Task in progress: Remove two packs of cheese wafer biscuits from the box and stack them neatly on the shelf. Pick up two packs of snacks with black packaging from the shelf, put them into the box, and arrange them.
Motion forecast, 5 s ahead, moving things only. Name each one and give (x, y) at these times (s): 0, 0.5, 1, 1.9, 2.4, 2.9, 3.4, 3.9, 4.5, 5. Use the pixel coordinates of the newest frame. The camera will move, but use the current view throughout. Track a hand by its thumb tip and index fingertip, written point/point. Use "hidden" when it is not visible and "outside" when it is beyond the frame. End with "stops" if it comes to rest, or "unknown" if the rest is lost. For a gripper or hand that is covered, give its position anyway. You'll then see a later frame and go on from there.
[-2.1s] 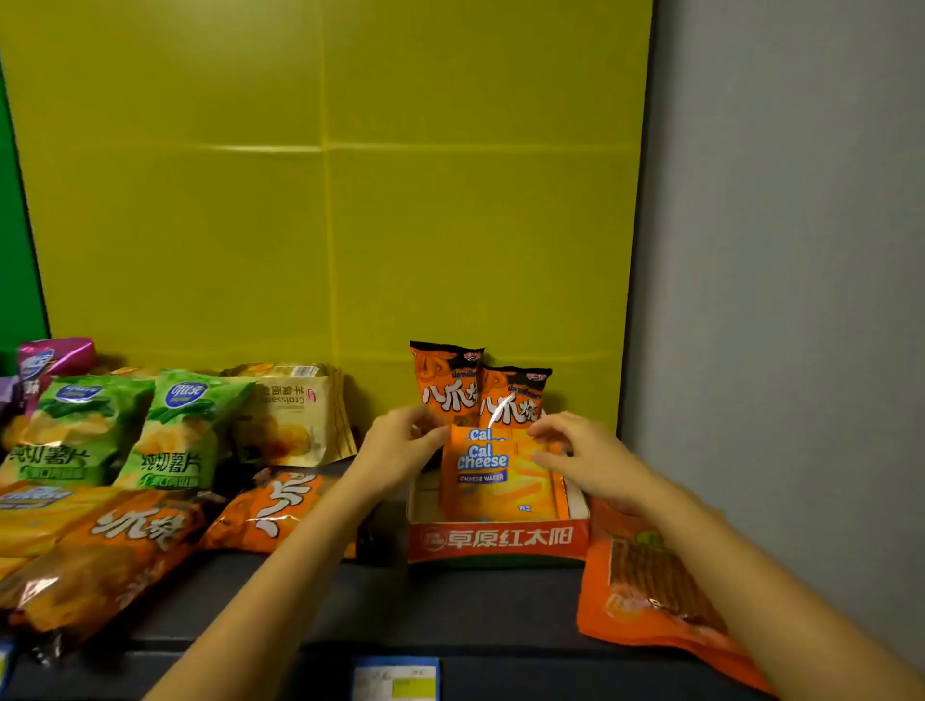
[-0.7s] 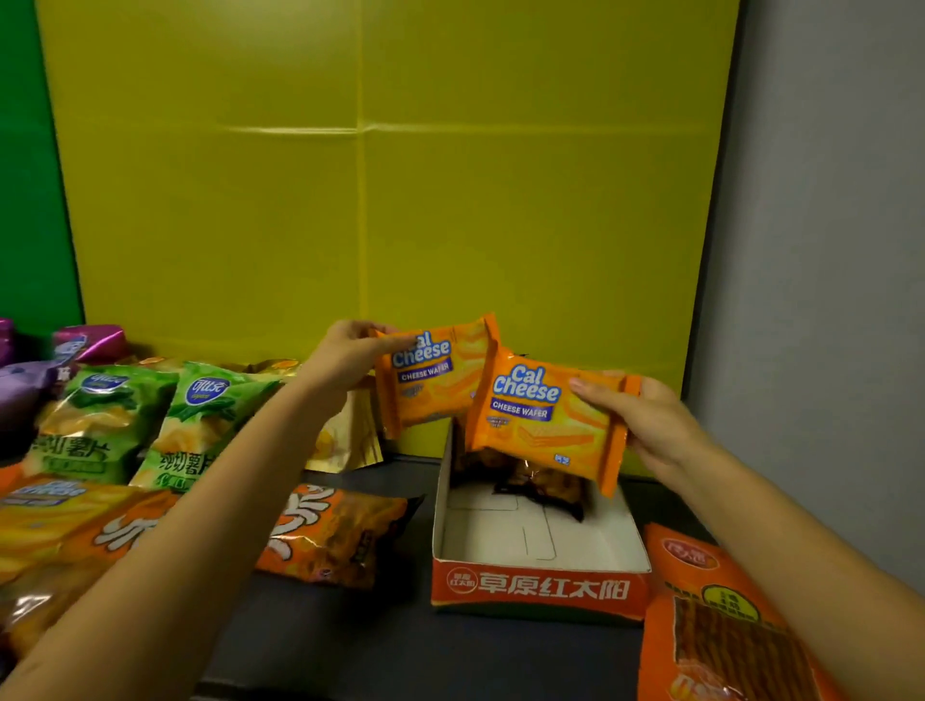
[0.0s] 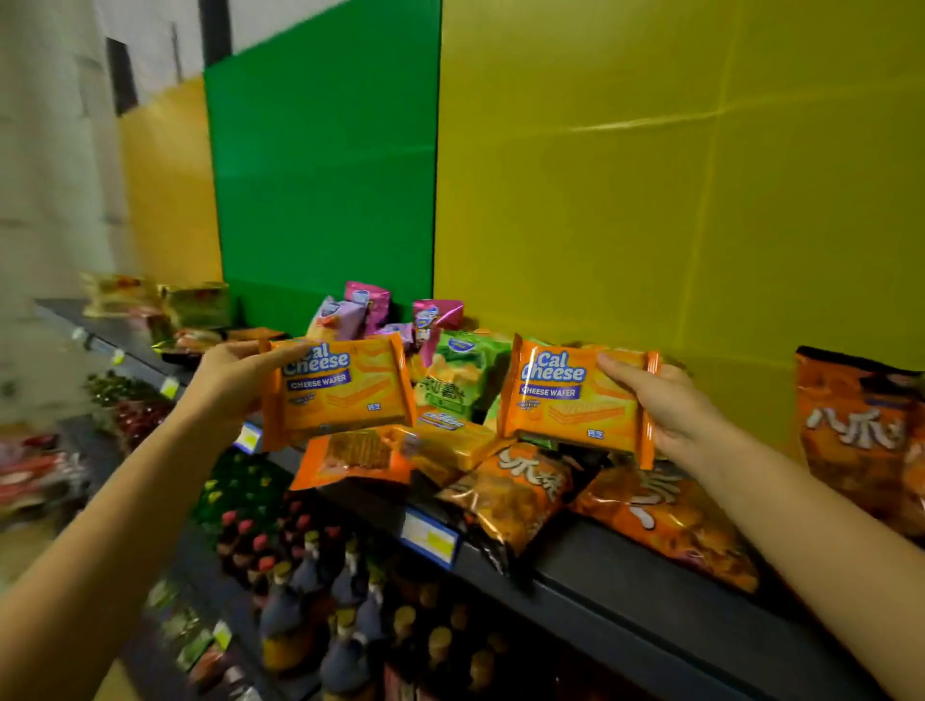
orange Cal Cheese wafer pack: (338, 389) (15, 398) (23, 340) (196, 296) (255, 332) (274, 348) (272, 348) (276, 349) (199, 317) (199, 317)
orange Cal Cheese wafer pack: (578, 397) (304, 365) (250, 317) (275, 291) (292, 300) (288, 323) (282, 326) (273, 324) (226, 311) (226, 311)
left hand: (309, 343)/(305, 354) outside/(0, 369) (8, 314)/(4, 323) (198, 277)/(195, 284) (254, 316)/(247, 319) (266, 328)/(271, 338) (263, 330)/(275, 333) (266, 333)/(277, 333) (154, 302)/(159, 324) (155, 323)/(184, 336)
right hand: (591, 357)/(592, 359) (309, 333)/(320, 337) (241, 286)/(265, 302) (294, 276)/(285, 278) (304, 285)/(324, 292) (308, 318)/(308, 319) (304, 332)/(296, 336) (294, 333)/(284, 336) (221, 330)/(259, 337) (205, 345)/(246, 346)

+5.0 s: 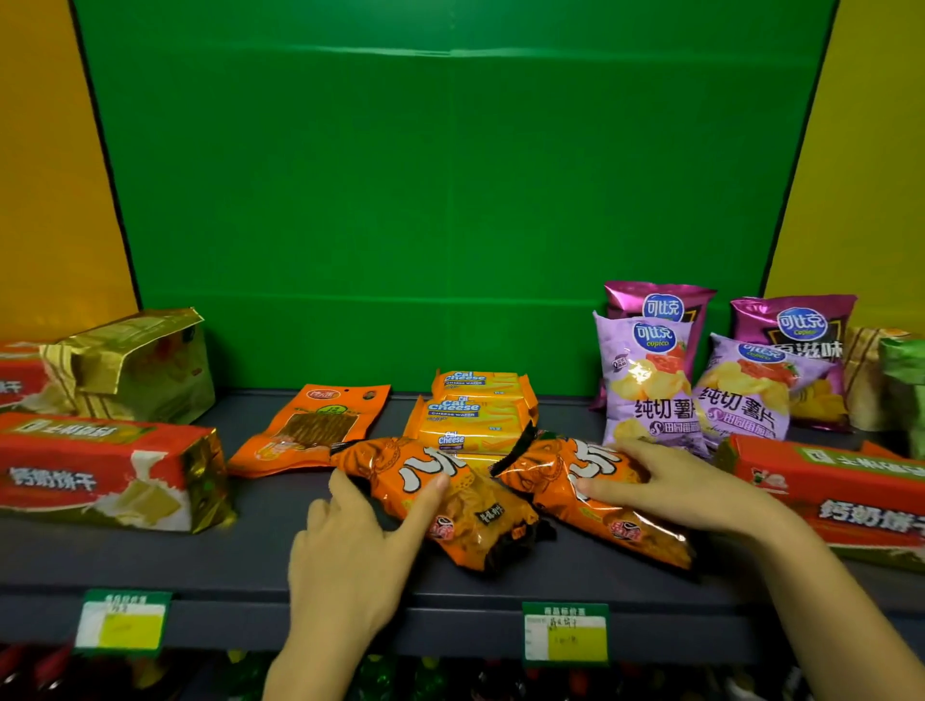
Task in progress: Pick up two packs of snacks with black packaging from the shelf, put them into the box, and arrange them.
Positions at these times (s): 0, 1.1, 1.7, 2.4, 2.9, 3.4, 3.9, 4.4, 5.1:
black and orange snack bag: (448, 499) (554, 393) outside outside outside outside outside outside outside
black and orange snack bag: (600, 494) (890, 443) hidden outside outside outside outside outside outside
left hand: (454, 480)/(356, 471) (534, 369)/(522, 341) outside outside outside outside outside outside outside
right hand: (574, 484)/(583, 449) (900, 444)/(921, 396) unknown

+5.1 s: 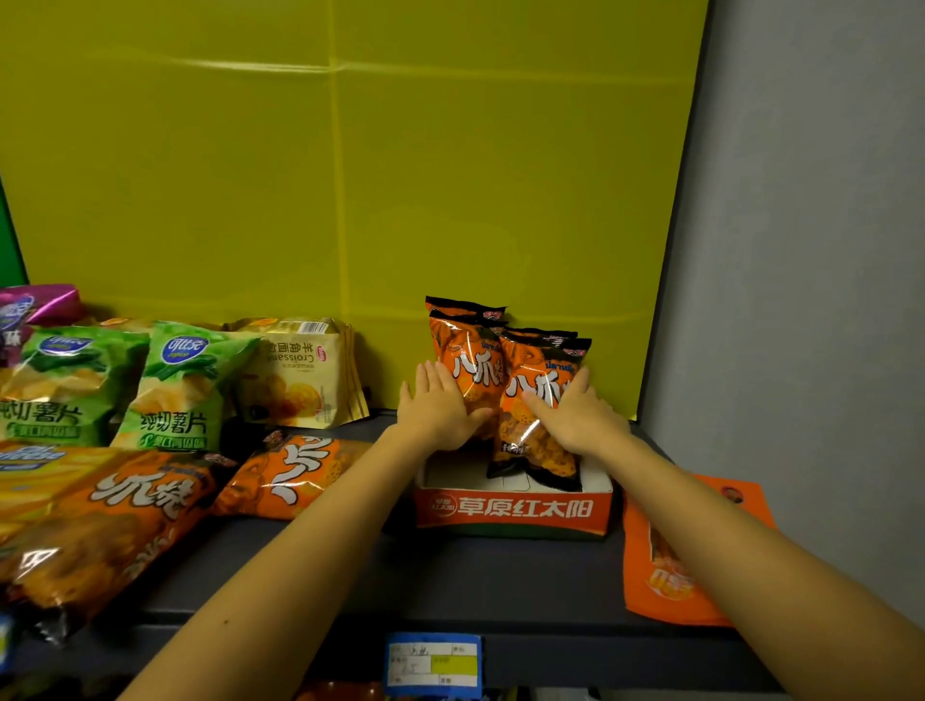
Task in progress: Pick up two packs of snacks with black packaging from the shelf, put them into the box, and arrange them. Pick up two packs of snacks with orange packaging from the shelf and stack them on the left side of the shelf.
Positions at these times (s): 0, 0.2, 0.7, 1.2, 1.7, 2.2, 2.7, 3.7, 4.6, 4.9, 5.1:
black and orange snack bag: (471, 373) (464, 348) stops
black and orange snack bag: (539, 406) (526, 416) (498, 415) (498, 415) (498, 415) (498, 415) (498, 415) (498, 415) (498, 415) (498, 415) hidden
black and orange snack bag: (113, 528) (113, 528) (113, 528) (145, 520) (122, 381) (449, 341) (493, 393) (459, 405) stops
black and orange snack bag: (293, 474) (293, 474) (293, 474) (318, 486) (334, 363) (586, 330) (576, 393) (543, 410) stops
flat orange spicy strip pack: (679, 556) (679, 556) (679, 556) (679, 556) (679, 556) (679, 556) (679, 556) (679, 556) (718, 561) (742, 560) (753, 553)
flat orange spicy strip pack: hidden hidden hidden hidden hidden hidden hidden hidden (742, 618) (742, 618) (616, 518)
left hand: (490, 402)/(436, 355) (458, 383)/(422, 373) (128, 468)/(83, 476) (169, 533)/(117, 511) (175, 412)/(109, 364) (462, 369)/(420, 345) (505, 428)/(459, 394) (484, 443)/(442, 393) (620, 542)/(618, 527) (670, 546)/(646, 525) (683, 544)/(673, 542)
right hand: (523, 389)/(586, 358) (508, 371)/(560, 320) (305, 445)/(325, 403) (289, 510)/(326, 461) (307, 377)/(367, 321) (561, 321)/(597, 316) (555, 397)/(574, 384) (521, 418)/(588, 386) (741, 546)/(808, 593) (775, 559)/(778, 586) (786, 540)/(763, 557)

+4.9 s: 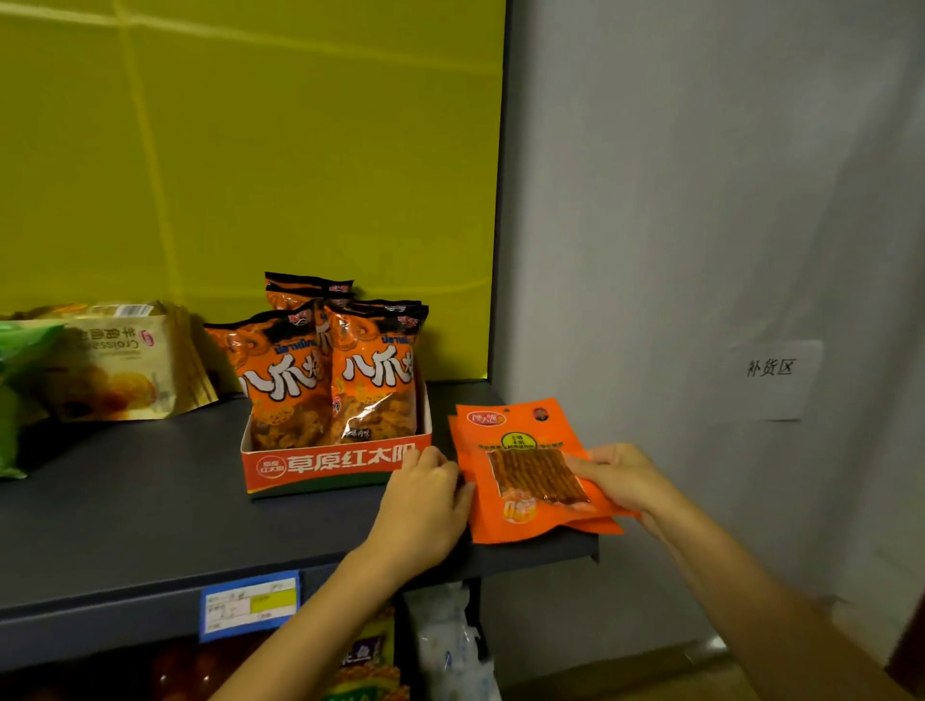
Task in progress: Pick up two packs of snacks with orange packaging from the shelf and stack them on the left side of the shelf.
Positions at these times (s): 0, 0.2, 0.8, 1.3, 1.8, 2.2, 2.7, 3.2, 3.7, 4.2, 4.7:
flat orange spicy strip pack: (530, 470) (557, 466) (546, 438) outside hidden hidden hidden hidden hidden outside outside
flat orange spicy strip pack: (578, 526) (466, 464) (194, 485) hidden hidden hidden hidden hidden hidden outside outside
left hand: (476, 468)/(466, 457) (487, 466)/(482, 466) (77, 531)/(81, 540) unknown
right hand: (566, 468)/(566, 488) (572, 452)/(560, 470) (523, 368)/(500, 383) (13, 468)/outside outside unknown

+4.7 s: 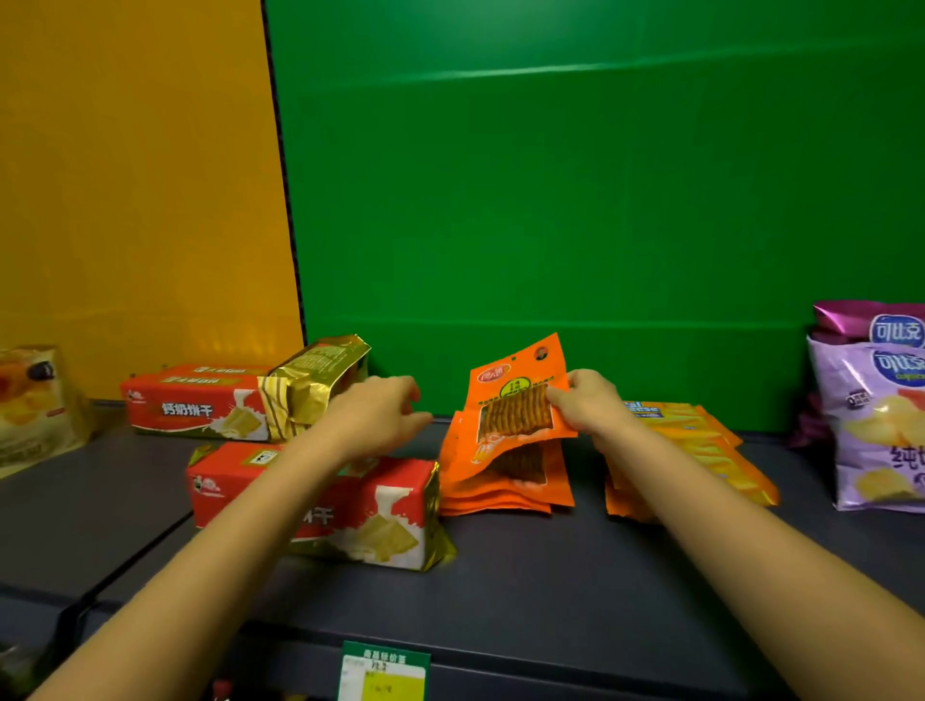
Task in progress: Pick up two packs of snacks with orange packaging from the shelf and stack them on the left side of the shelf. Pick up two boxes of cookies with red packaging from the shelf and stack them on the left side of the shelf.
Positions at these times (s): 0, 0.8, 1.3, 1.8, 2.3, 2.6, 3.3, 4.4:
flat orange spicy strip pack: (515, 408) (495, 456) stops
red milk biscuit box: (318, 506) (314, 505) (311, 497) (669, 454) (922, 530) (862, 521) outside (121, 432)
red milk biscuit box: outside outside outside outside outside outside (709, 440) (198, 326)
left hand: (431, 412)/(414, 394) (213, 513)/(243, 442) (244, 519)/(240, 424) (665, 457)/(622, 407) outside/(860, 477) outside/(771, 466) outside (68, 416)/(53, 400)
right hand: (545, 388)/(548, 400) (546, 418)/(560, 414) (751, 452)/(738, 433) outside outside outside (889, 422)/(798, 360) (211, 289)/(268, 272)

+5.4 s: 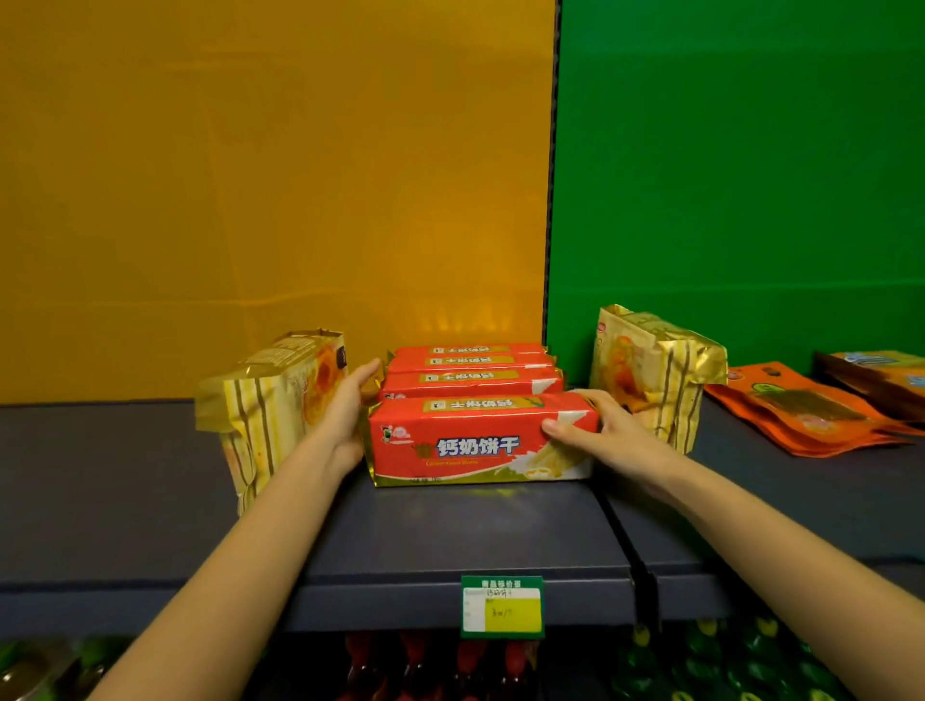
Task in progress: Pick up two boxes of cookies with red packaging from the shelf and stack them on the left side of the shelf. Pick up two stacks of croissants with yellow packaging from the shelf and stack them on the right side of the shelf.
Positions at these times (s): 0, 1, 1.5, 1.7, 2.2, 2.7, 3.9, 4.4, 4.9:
yellow croissant bag: (279, 412) (279, 412) (279, 412) (282, 419) (266, 407) (450, 272) outside outside outside
yellow croissant bag: (655, 376) (655, 376) (655, 376) (653, 380) (658, 377) (893, 296) hidden outside outside
left hand: (389, 363)/(400, 383) (394, 367)/(393, 373) (325, 396)/(193, 346) (326, 421)/(181, 382) (277, 404)/(232, 399) (483, 285)/(440, 254) outside outside outside
right hand: (536, 424)/(552, 398) (553, 365)/(547, 378) (629, 344)/(728, 290) (635, 366)/(748, 336) (649, 372)/(709, 373) outside unknown

